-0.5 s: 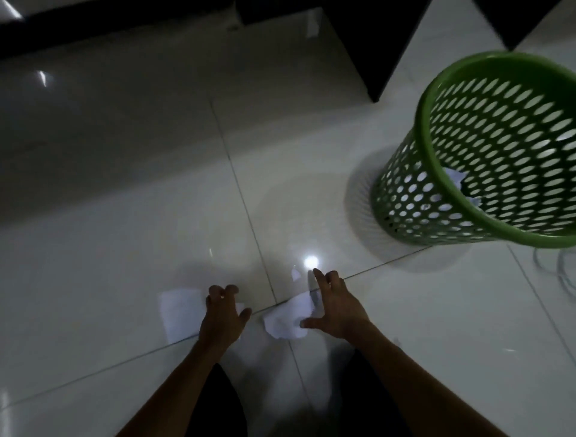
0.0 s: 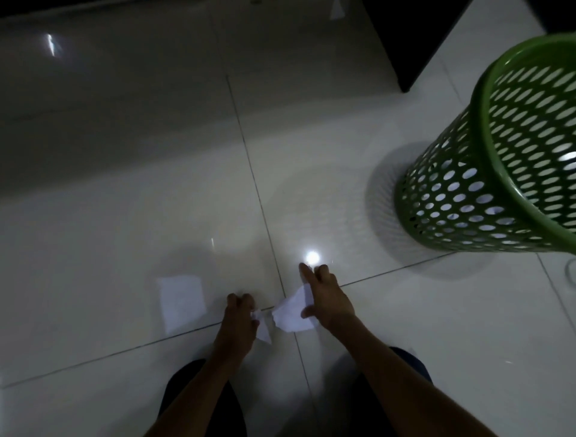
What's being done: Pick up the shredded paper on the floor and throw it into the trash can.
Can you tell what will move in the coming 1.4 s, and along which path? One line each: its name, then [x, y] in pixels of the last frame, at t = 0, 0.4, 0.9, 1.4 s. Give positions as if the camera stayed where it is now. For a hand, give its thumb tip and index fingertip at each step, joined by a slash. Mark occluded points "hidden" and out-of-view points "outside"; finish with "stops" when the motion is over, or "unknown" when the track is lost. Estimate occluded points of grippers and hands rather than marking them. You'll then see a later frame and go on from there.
larger torn white paper piece: [294, 312] [294, 306] [311, 304] [459, 175]
small narrow white paper scrap: [261, 326] [267, 321] [279, 321] [383, 148]
left hand: [257, 319]/[253, 308] [258, 308]/[264, 313] [272, 305]/[280, 305] [379, 149]/[391, 140]
right hand: [304, 314]/[303, 263] [305, 303]/[305, 282] [328, 296]/[329, 289] [476, 177]/[477, 167]

